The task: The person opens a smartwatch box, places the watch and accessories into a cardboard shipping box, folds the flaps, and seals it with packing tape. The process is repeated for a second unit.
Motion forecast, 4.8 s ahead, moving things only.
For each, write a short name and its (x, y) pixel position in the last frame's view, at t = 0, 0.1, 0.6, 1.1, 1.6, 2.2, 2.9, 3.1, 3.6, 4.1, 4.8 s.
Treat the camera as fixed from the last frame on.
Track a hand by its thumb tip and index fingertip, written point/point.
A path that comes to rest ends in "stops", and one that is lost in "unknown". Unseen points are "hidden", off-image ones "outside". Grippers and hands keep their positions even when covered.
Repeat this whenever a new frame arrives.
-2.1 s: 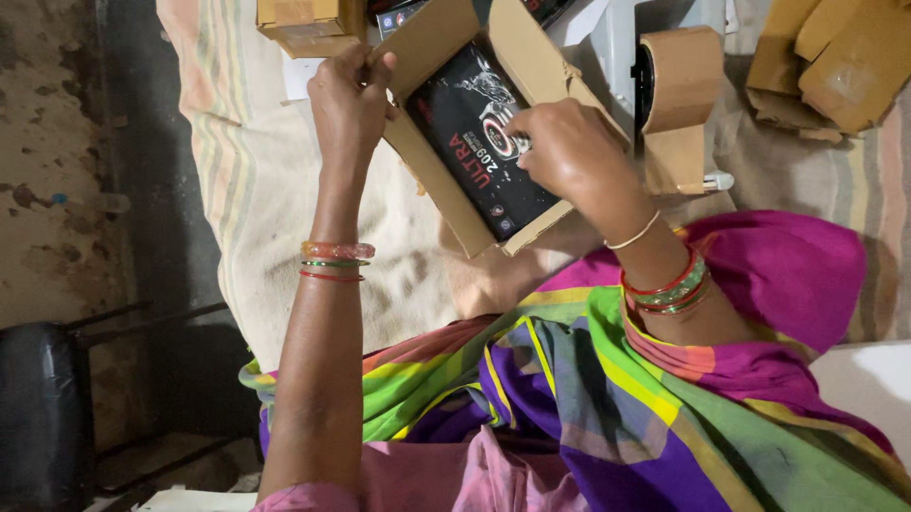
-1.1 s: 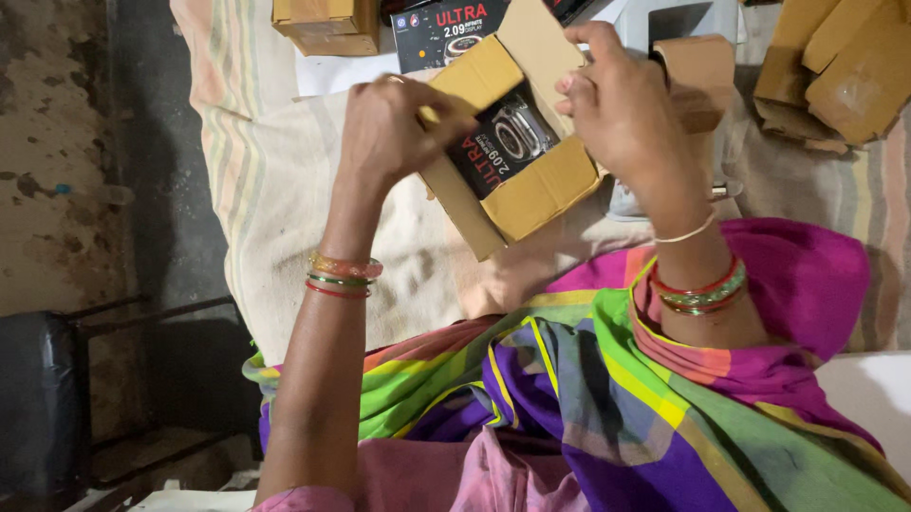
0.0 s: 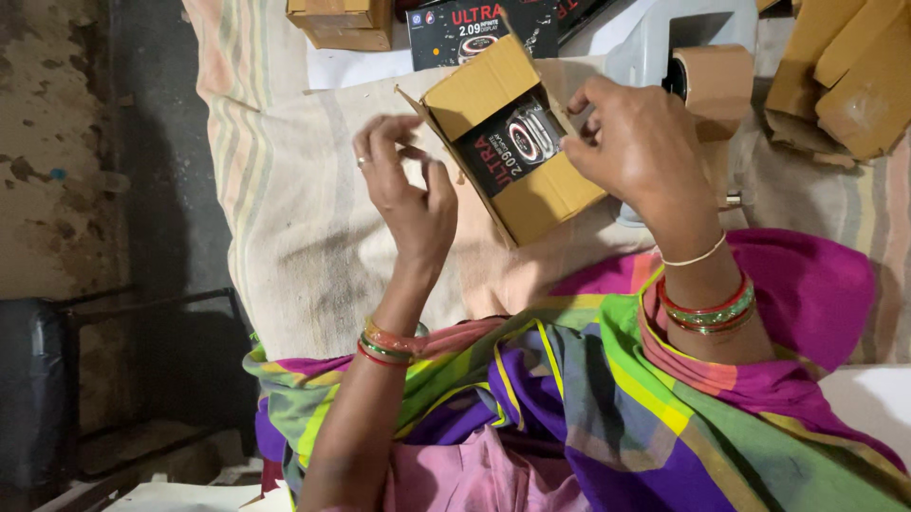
brown cardboard shipping box: (510, 142) (506, 141) (506, 139) (510, 140) (492, 146) (486, 145) (505, 120) (507, 117) (519, 119) (530, 115) (529, 119)
left hand: (435, 156)/(421, 116) (456, 165)/(443, 133) (493, 172)/(489, 143) (504, 166)/(454, 66) (487, 174)/(403, 98) (431, 97)/(401, 89) (493, 198)/(495, 48) (510, 189)/(495, 46) (548, 183)/(532, 76) (544, 169)/(518, 56) (551, 193)/(541, 44)
right hand: (559, 144)/(576, 111) (546, 161)/(564, 124) (543, 228)/(543, 125) (558, 210)/(554, 108) (535, 187)/(515, 126) (526, 252)/(520, 117) (579, 186)/(523, 108) (589, 172)/(526, 105) (552, 177)/(535, 118) (561, 182)/(552, 116) (724, 179)/(789, 163)

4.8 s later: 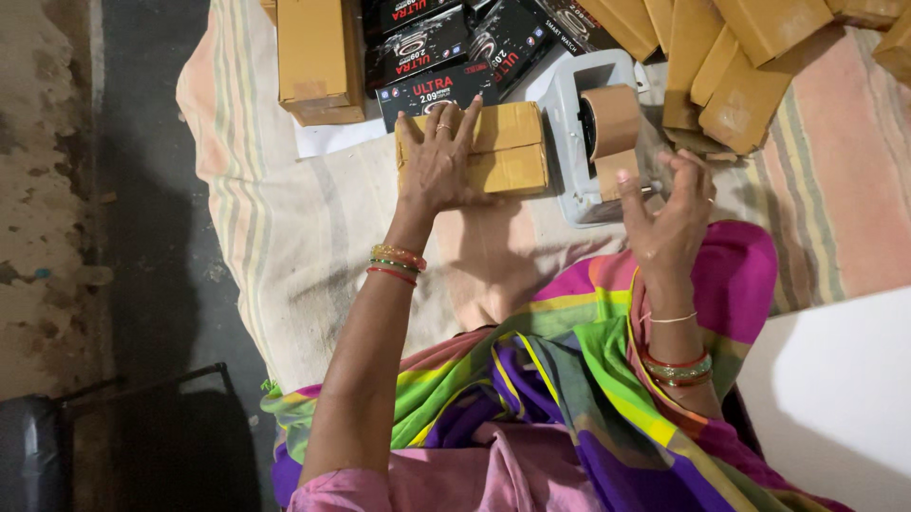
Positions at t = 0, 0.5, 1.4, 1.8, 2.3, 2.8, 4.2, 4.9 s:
strip of brown packing tape: (619, 178) (618, 181) (632, 205) (632, 206) (469, 146) (465, 148) hidden hidden
left hand: (499, 210)/(472, 96) (582, 237)/(596, 139) (617, 215)/(636, 137) (478, 220)/(450, 95) (419, 139)/(392, 107) (421, 142)/(391, 107) (453, 181)/(431, 139) (447, 166)/(413, 129)
right hand: (620, 177)/(661, 160) (628, 171)/(633, 176) (627, 217)/(642, 222) (632, 219)/(633, 211) (484, 149)/(486, 137) (467, 149)/(475, 141) (456, 204)/(464, 154) (449, 195)/(455, 154)

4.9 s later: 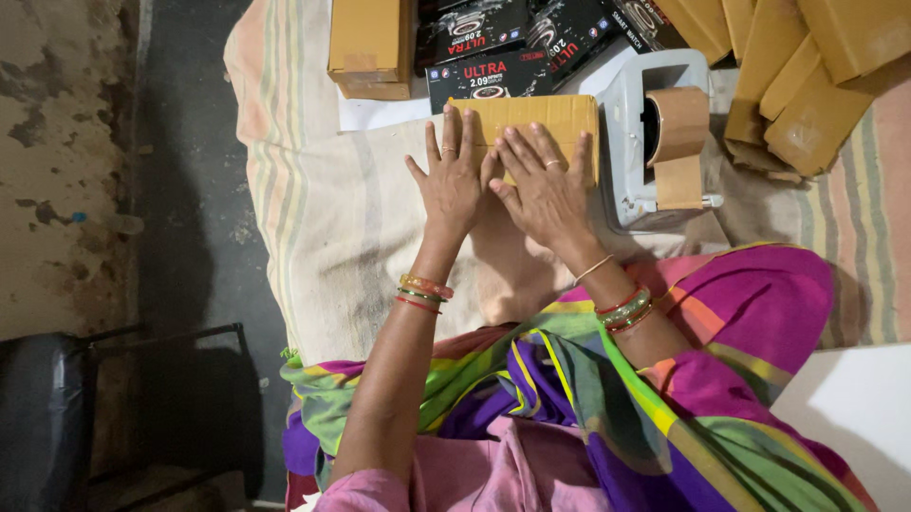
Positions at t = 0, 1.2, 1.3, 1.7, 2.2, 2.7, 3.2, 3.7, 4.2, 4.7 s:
brown cardboard shipping box: (521, 142) (493, 155) (496, 155) (494, 158) (483, 161) (487, 164) (488, 165) (485, 164) (348, 46) (351, 22)
left hand: (495, 155)/(464, 113) (409, 186)/(431, 139) (412, 199)/(430, 141) (429, 204)/(437, 147) (424, 157)/(441, 167) (427, 164)/(439, 172) (402, 165)/(438, 174) (434, 166)/(439, 170) (314, 73)/(330, 74) (325, 29)/(343, 53)
right hand: (498, 185)/(506, 142) (517, 202)/(556, 147) (525, 187)/(564, 134) (526, 203)/(567, 123) (501, 199)/(520, 140) (463, 188)/(497, 120) (445, 218)/(452, 166) (507, 162)/(541, 114) (547, 151)/(560, 120) (534, 154)/(546, 110)

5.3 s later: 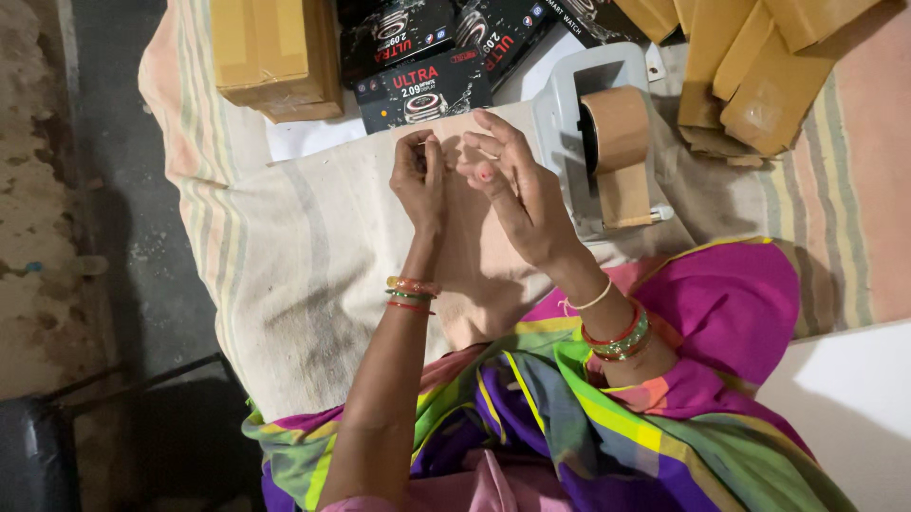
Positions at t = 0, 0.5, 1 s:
left hand: (431, 139)/(433, 138) (452, 139)/(443, 136) (463, 156)/(455, 156)
right hand: (485, 168)/(484, 117) (487, 158)/(494, 101) unknown

